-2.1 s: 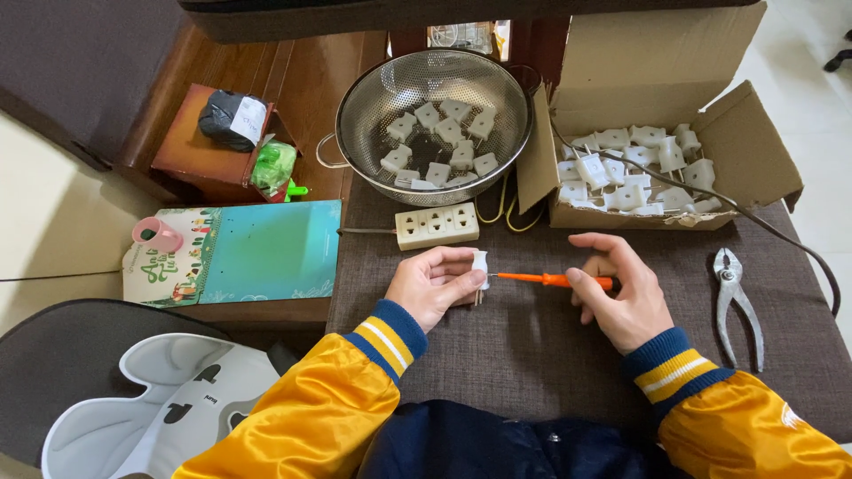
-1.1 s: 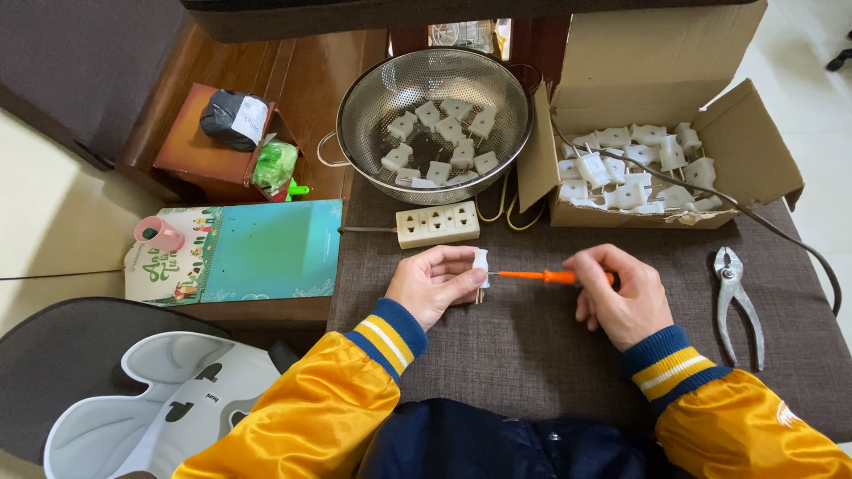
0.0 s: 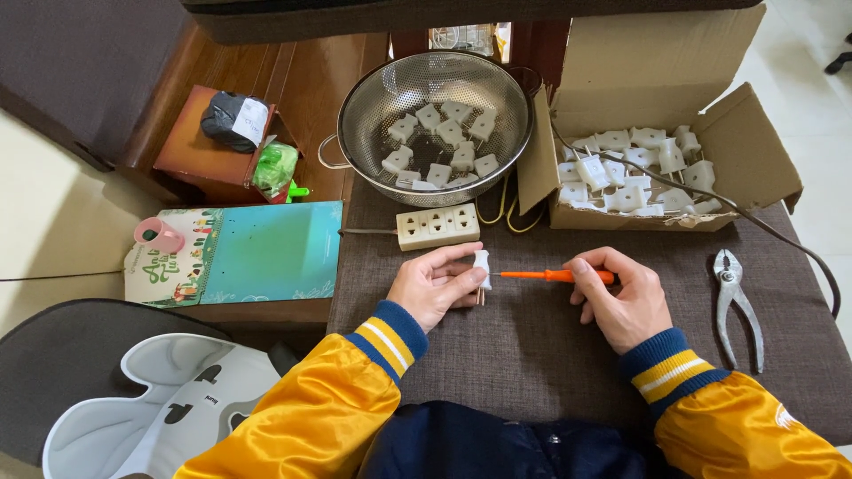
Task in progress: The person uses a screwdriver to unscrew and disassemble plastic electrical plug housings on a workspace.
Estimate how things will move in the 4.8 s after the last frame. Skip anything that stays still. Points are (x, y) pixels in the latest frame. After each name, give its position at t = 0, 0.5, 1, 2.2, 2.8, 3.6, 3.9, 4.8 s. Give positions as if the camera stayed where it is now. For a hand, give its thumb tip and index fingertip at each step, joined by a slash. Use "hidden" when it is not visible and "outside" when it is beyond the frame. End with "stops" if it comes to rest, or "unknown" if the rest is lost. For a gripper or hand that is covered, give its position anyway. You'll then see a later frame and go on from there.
orange screwdriver: (552, 275) (552, 275) (556, 273) (557, 267) (557, 265) (558, 261) (559, 257) (560, 248)
white plug housing half: (479, 269) (478, 271) (477, 273) (471, 275) (469, 274) (467, 269) (442, 252) (430, 267)
white plug housing half: (486, 270) (486, 271) (491, 271) (513, 277) stops
left hand: (490, 275)/(482, 246) (487, 281)/(478, 250) (488, 282)/(468, 260) (478, 280)/(475, 252) (472, 278)/(473, 246) (470, 269)/(471, 243) (444, 251)/(441, 229) (415, 264)/(422, 252)
right hand: (575, 261)/(565, 268) (577, 261)/(568, 267) (580, 257)/(571, 265) (586, 256)/(573, 256) (585, 255)/(572, 256) (590, 252)/(574, 253) (591, 251)/(575, 248) (586, 259)/(585, 238)

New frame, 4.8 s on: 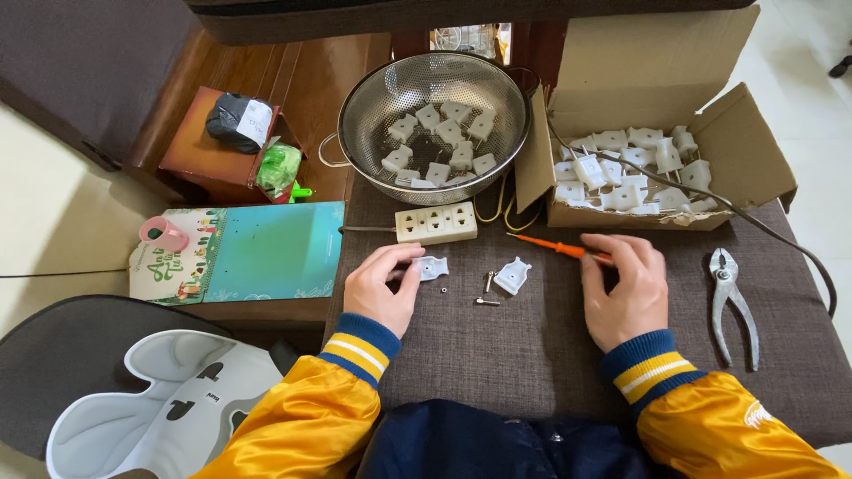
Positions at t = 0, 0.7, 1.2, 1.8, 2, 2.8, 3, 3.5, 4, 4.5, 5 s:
left hand: (417, 265)/(424, 252) (423, 271)/(430, 263) (479, 287)/(482, 279) (491, 295)/(491, 287) (490, 294)/(489, 288) (485, 288)/(482, 288) (487, 289)/(481, 291) (488, 294)/(485, 293) (487, 288)/(485, 288) (487, 288)/(490, 286) (494, 294)/(496, 290)
right hand: (588, 260)/(586, 239) (526, 293)/(515, 264) (518, 298)/(520, 274) (512, 315)/(501, 286) (511, 317)/(503, 292) (511, 314)/(500, 281) stops

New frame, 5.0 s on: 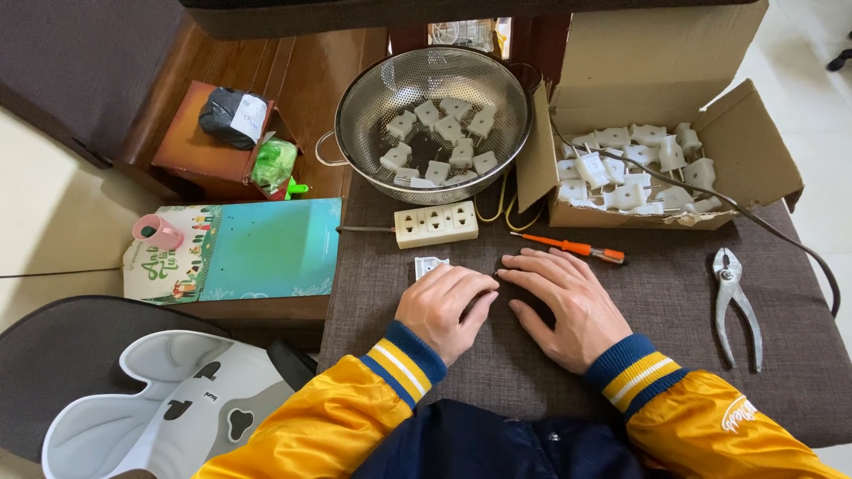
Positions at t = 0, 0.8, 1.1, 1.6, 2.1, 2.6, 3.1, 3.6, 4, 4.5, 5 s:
left hand: (494, 289)/(495, 286) (491, 285)/(496, 284) (488, 287)/(495, 287) (491, 291)/(494, 290) (488, 289)/(498, 288) (495, 293)/(499, 287) (486, 294)/(498, 287) (490, 295)/(493, 282) (491, 288)/(492, 287) (489, 280)/(494, 276) (477, 277)/(489, 276)

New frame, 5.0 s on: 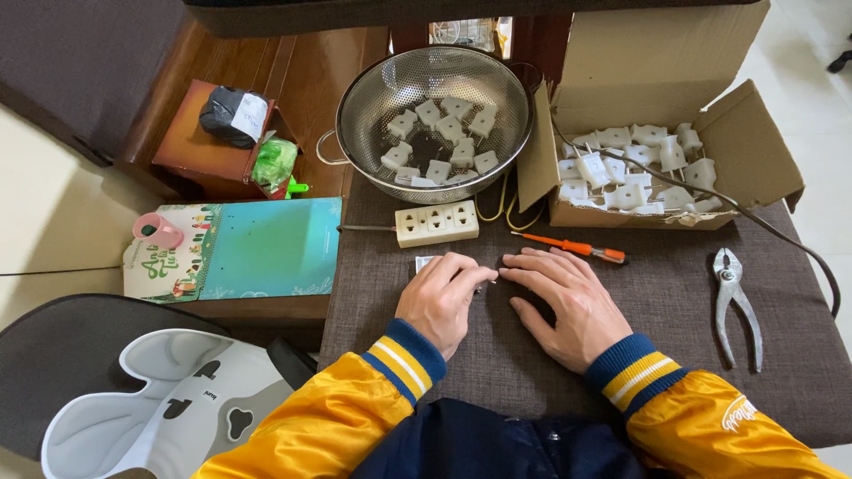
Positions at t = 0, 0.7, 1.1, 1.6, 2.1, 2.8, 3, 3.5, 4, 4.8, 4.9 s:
orange screwdriver: (567, 245) (567, 245) (567, 245) (567, 245) (567, 245) (570, 245) (569, 246) (528, 276) stops
white plug housing half: hidden (532, 278) (537, 268) (524, 262) stops
metal plug pin: (491, 281) (489, 280) (482, 276) (473, 264) (419, 244) (441, 252) (447, 254) (462, 260) (467, 267) stops
left hand: (478, 276)/(490, 275) (481, 277)/(485, 278) (481, 276)/(481, 273) (473, 267)/(472, 263) (423, 251)/(420, 243) (460, 271)/(458, 250) (459, 270)/(459, 248) (459, 263)/(457, 243) (464, 267)/(464, 249) stops
right hand: (512, 303)/(505, 275) (522, 298)/(510, 261) (537, 281)/(531, 262) (535, 279)/(531, 261) (538, 276)/(531, 259) (583, 259)/(586, 236) (588, 261)/(595, 245) (555, 276)/(540, 276) (555, 273)/(538, 276) (543, 278)/(536, 270) (554, 271)/(541, 275)

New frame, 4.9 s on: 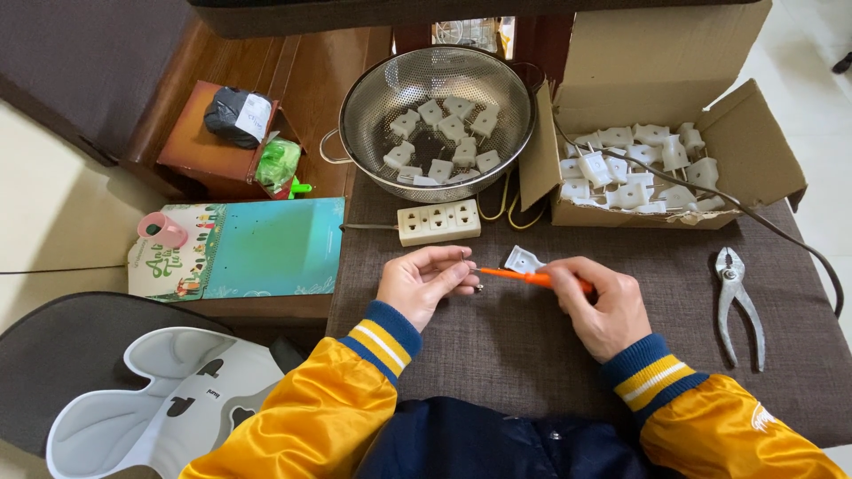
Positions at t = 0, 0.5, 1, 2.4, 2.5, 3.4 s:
right hand: (555, 270)/(542, 274) (548, 277)/(545, 268) (549, 274)/(547, 256) (556, 271)/(560, 248) (567, 259)/(550, 268) (561, 263)/(552, 271)

